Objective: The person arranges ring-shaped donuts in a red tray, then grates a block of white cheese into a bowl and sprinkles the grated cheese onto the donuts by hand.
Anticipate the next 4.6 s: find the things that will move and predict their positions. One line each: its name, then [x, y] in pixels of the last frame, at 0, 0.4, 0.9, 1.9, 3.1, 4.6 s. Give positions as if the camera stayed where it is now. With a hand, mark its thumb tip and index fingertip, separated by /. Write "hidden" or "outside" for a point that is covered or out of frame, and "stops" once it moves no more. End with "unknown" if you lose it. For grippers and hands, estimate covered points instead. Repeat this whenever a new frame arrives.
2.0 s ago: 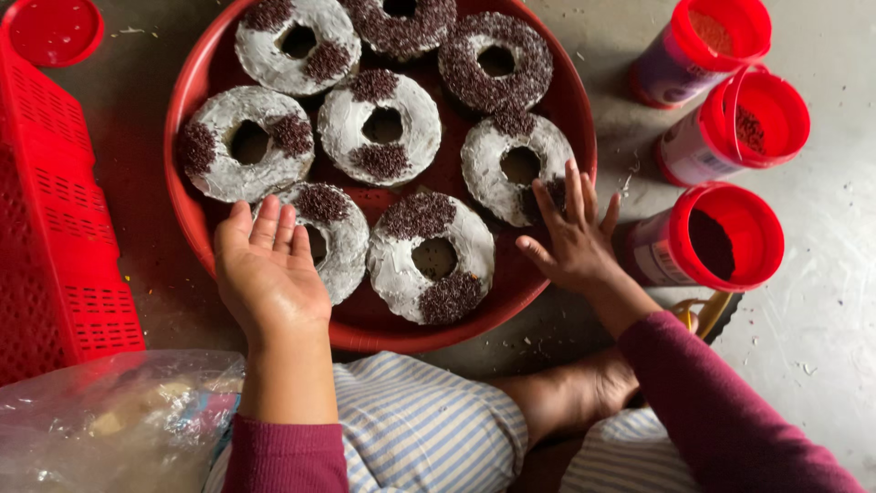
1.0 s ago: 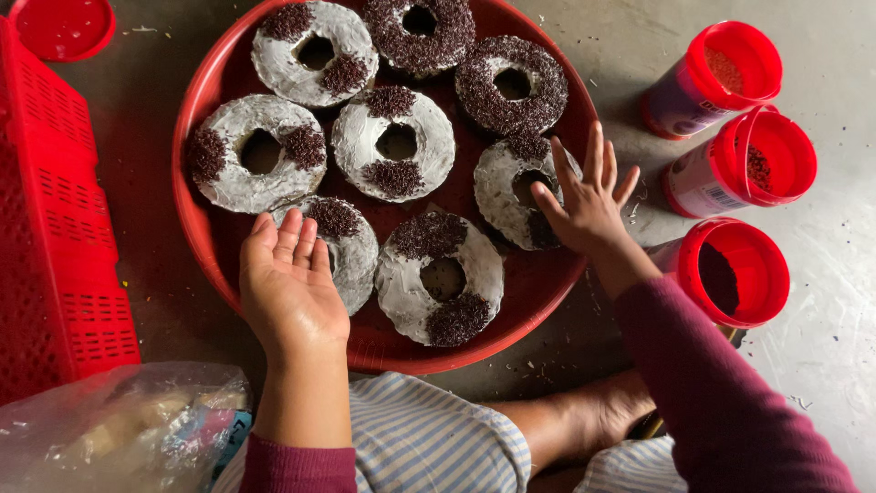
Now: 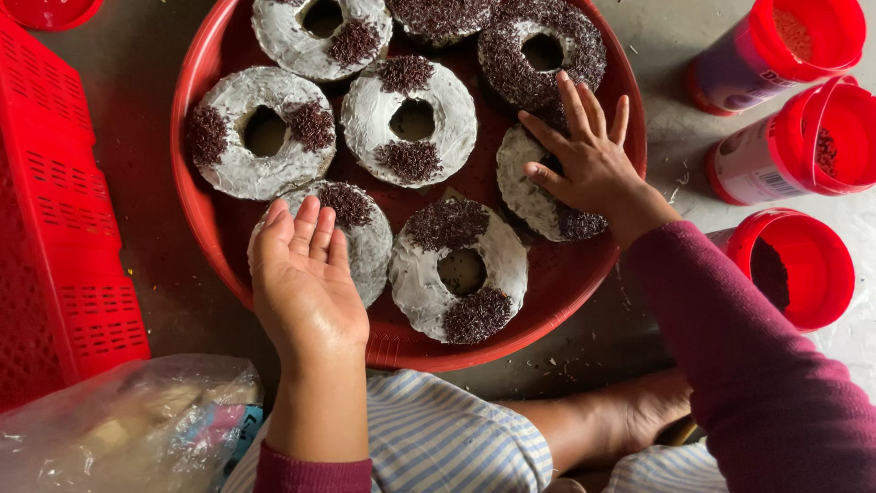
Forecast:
left hand: [273, 218]/[282, 199] [274, 220]/[283, 198] [257, 226]/[269, 201] [240, 234]/[260, 199] [251, 232]/[265, 199] [255, 224]/[263, 191]
right hand: [525, 169]/[524, 117] [533, 154]/[554, 108] [600, 119]/[605, 105] [349, 182]/[403, 120] [364, 206]/[397, 139] [386, 80]/[438, 30]

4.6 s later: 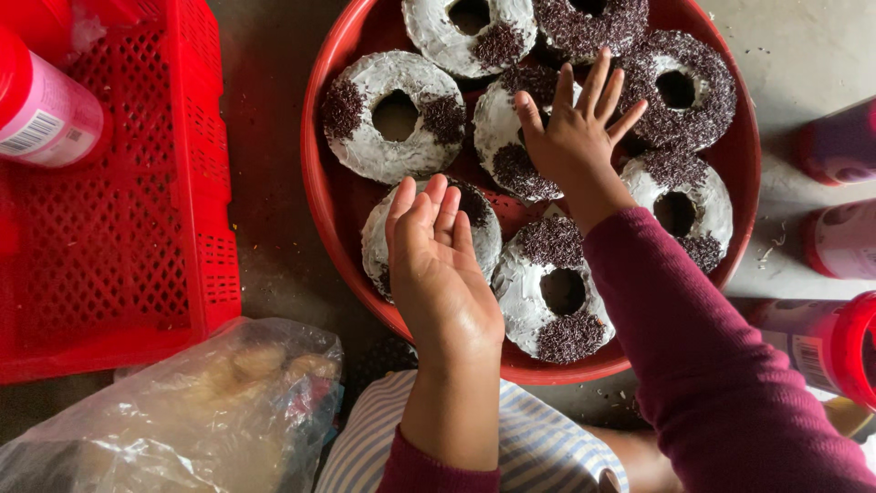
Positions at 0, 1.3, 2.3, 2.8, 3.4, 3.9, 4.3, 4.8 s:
left hand: [416, 204]/[408, 174] [381, 203]/[385, 176] [366, 234]/[375, 206] stops
right hand: [520, 97]/[572, 62] [707, 295]/[785, 277] [706, 291]/[704, 271] [497, 358]/[547, 289] [487, 369]/[543, 291] [516, 361]/[577, 292] [532, 288]/[590, 226] [490, 262]/[526, 193]

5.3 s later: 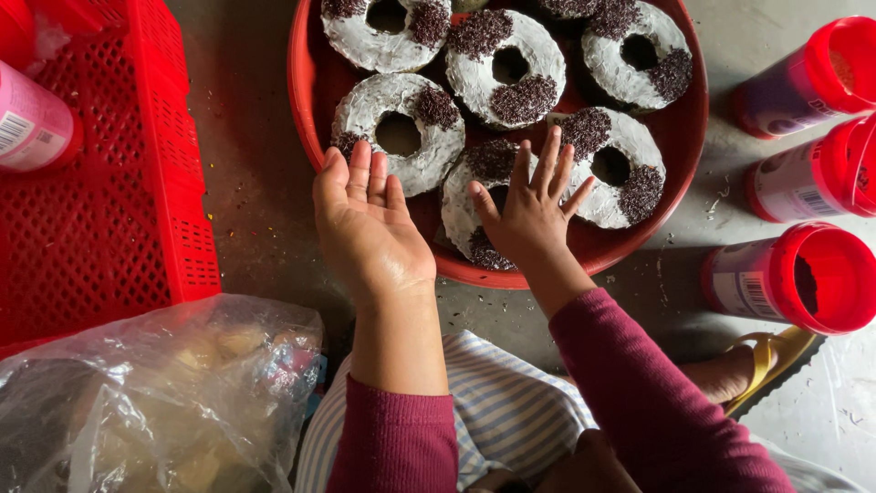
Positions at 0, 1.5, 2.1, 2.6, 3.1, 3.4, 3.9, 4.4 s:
left hand: [322, 162]/[334, 146] [326, 171]/[334, 152] [341, 177]/[344, 157] [332, 180]/[340, 159] [338, 181]/[343, 159] [336, 181]/[342, 160] [332, 182]/[339, 161] [340, 173]/[347, 154]
right hand: [471, 186]/[532, 140] [621, 237]/[618, 231] [682, 162]/[690, 154] [476, 267]/[527, 212] [436, 255]/[487, 197] [455, 264]/[508, 207] [471, 266]/[529, 213] [490, 162]/[539, 122]

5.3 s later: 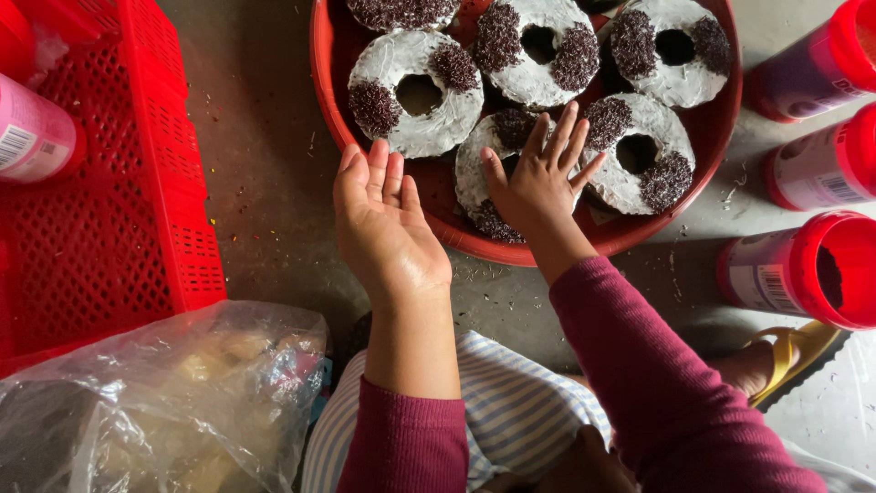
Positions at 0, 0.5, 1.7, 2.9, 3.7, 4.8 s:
round red tray of donuts: [526, 62] [526, 62] [530, 61] [568, 44] [556, 74] [556, 74]
left hand: [347, 161]/[352, 141] [343, 164]/[349, 143] [339, 171]/[343, 149] [326, 190]/[329, 167] [358, 155]/[364, 137] [386, 147]/[392, 140]
right hand: [483, 149]/[552, 111] [493, 145]/[561, 115] [421, 231]/[422, 206] [446, 212]/[455, 176] [600, 249]/[633, 195] [546, 269]/[573, 216]

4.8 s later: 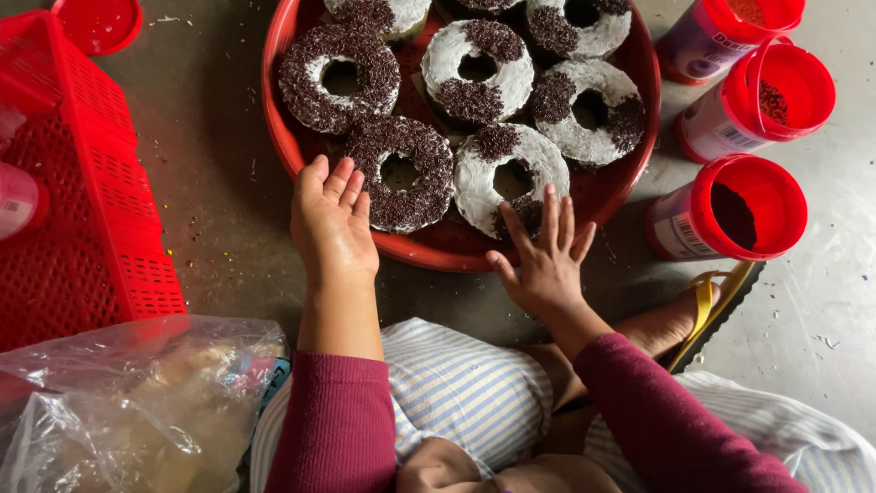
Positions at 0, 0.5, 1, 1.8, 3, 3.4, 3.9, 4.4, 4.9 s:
left hand: [315, 162]/[327, 157] [318, 161]/[332, 157] [322, 160]/[332, 151] [325, 159]/[333, 149] [336, 158]/[341, 148] [339, 160]/[343, 151] [358, 167]/[360, 158] [453, 241]/[462, 233] outside
right hand: [489, 256]/[506, 204] [519, 241]/[535, 191] [486, 169]/[506, 123] [468, 179]/[478, 135] [518, 87]/[520, 80] [486, 127]/[484, 97] [479, 187]/[498, 112] [458, 309]/[442, 287] outside

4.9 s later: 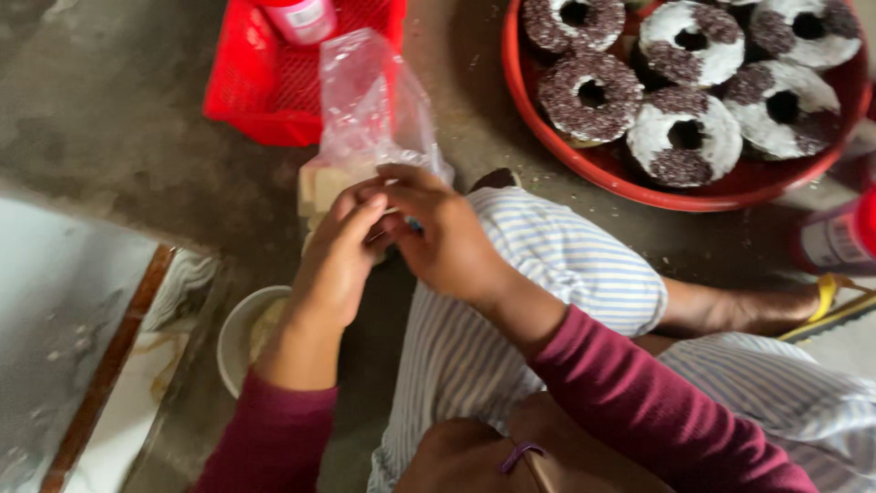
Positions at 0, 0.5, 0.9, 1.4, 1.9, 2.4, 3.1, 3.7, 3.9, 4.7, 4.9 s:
metal bowl of grated cheese: [263, 342] [263, 342] [255, 338] [269, 311] [504, 242] [645, 269] [593, 263] [656, 240] stops
left hand: [374, 204]/[386, 185] [220, 358]/[229, 341] [226, 382]/[211, 368] [212, 374]/[203, 340] [364, 277]/[397, 235] [583, 250]/[581, 236] [563, 200]/[565, 210] [593, 182]/[553, 179] [614, 190]/[564, 169] [481, 220]/[468, 170] [375, 245]/[371, 213]
right hand: [401, 229]/[376, 192] [291, 380]/[245, 370] [307, 382]/[275, 363] [330, 370]/[307, 351] [596, 401]/[585, 365] [677, 345]/[667, 330] [573, 324]/[574, 314] [767, 289]/[770, 274] [824, 349]/[859, 349] [868, 356]/outside [856, 344]/[859, 321]

